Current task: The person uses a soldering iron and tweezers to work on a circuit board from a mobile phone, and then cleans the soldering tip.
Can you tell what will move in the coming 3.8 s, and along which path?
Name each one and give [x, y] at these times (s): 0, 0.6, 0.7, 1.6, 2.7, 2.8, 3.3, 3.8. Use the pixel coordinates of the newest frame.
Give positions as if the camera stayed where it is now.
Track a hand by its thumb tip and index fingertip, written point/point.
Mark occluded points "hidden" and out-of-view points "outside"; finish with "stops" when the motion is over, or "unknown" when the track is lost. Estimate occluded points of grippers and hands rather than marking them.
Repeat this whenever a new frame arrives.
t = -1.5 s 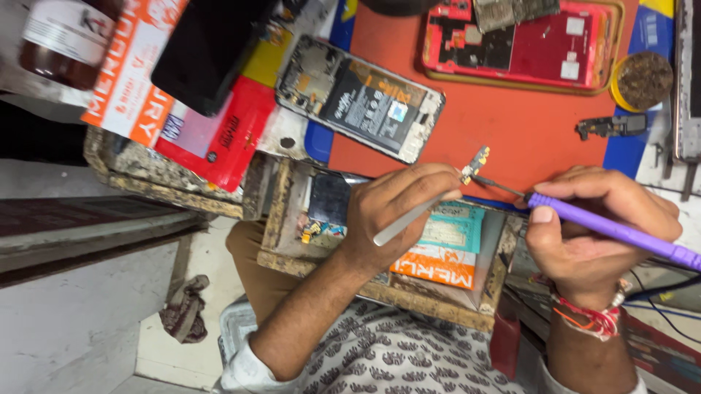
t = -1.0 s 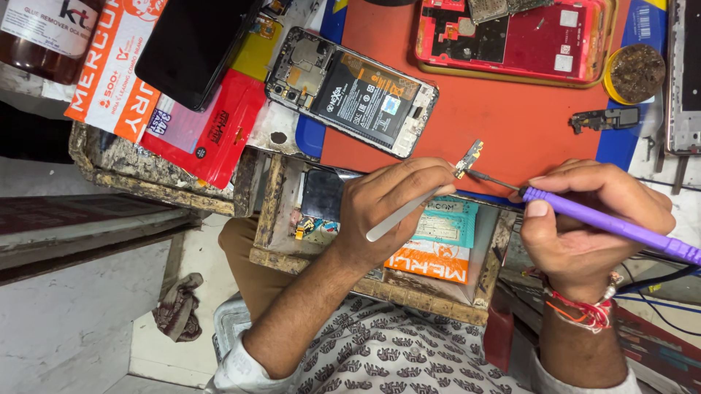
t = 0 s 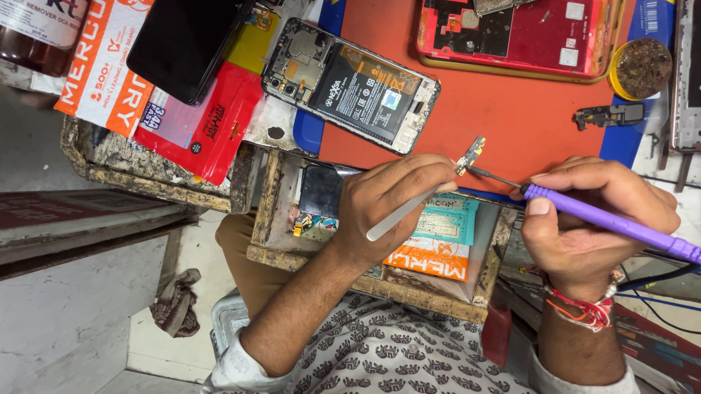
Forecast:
purple soldering iron: [583, 211] [578, 215] [578, 215] outside outside outside [595, 224] [579, 217]
right hand: [539, 187]/[550, 182] [536, 187]/[546, 186] [541, 187]/[548, 186] [695, 128]/[694, 112] [697, 112]/[695, 106] [698, 119]/[695, 119] [556, 197]/[560, 198] [537, 190]/[544, 190]

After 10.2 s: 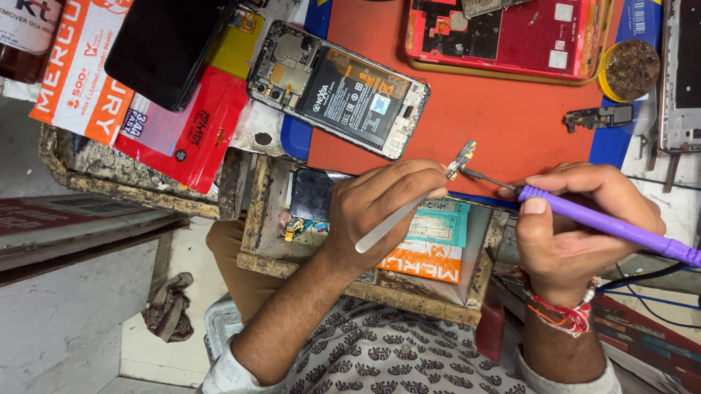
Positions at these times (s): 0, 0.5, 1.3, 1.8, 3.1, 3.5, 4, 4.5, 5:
purple soldering iron: [578, 213] [577, 213] [577, 212] [577, 212] [576, 212] [576, 213] [577, 213] [576, 213] [598, 207]
right hand: [534, 192]/[544, 188] [532, 191]/[544, 187] [532, 191]/[542, 189] [532, 192]/[541, 188] [533, 194]/[541, 188] [531, 189]/[540, 188] [533, 194]/[544, 188] [531, 190]/[541, 189] [562, 189]/[570, 179]

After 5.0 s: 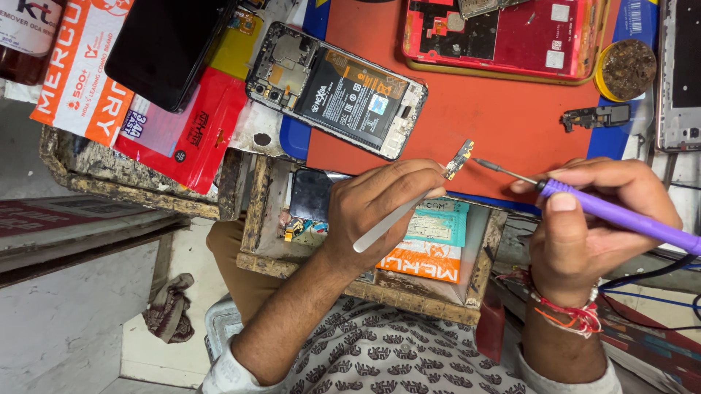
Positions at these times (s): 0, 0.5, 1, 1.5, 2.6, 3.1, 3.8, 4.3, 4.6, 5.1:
purple soldering iron: [598, 207] [578, 209] [577, 209] [574, 204] outside [691, 104] [587, 184] stops
metal tweezers: [391, 219] [393, 218] [392, 218] [391, 215] [391, 208] [386, 199] [385, 206] [433, 182] [438, 180] [441, 182]
round yellow flux tin: [625, 71] [625, 71] [625, 71] [625, 71] [625, 71] [623, 84] [503, 171] [506, 165] stops
left hand: [429, 184]/[436, 175] [429, 183]/[436, 174] [432, 184]/[436, 175] [429, 183]/[435, 174] [437, 185]/[440, 174] [436, 187]/[434, 171] [442, 192]/[436, 173] [483, 182]/[483, 164] stops
right hand: [562, 189]/[570, 179] [535, 185]/[544, 186] [535, 184]/[544, 185] [532, 179]/[538, 183] [698, 148]/outside [614, 117]/[684, 64] [492, 195]/[563, 138] [498, 190]/[577, 134] stops

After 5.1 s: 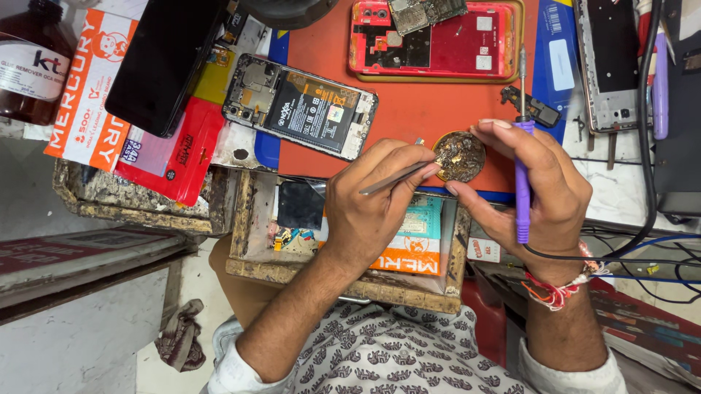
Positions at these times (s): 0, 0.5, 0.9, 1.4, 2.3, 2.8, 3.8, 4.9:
purple soldering iron: [522, 161] [521, 162] [522, 161] [519, 160] [517, 159] [517, 158] hidden [565, 172]
metal tweezers: [396, 177] [401, 173] [396, 177] [394, 168] [391, 169] [379, 177] [387, 153] [348, 133]
round yellow flux tin: [459, 158] [459, 158] [459, 157] [457, 157] [457, 157] [455, 157] hidden [470, 145]
left hand: [433, 167]/[428, 155] [434, 164]/[428, 154] [431, 166]/[428, 155] [429, 165]/[424, 155] [424, 162]/[426, 155] [423, 171]/[419, 156] [428, 160]/[425, 152] [390, 128]/[386, 122]

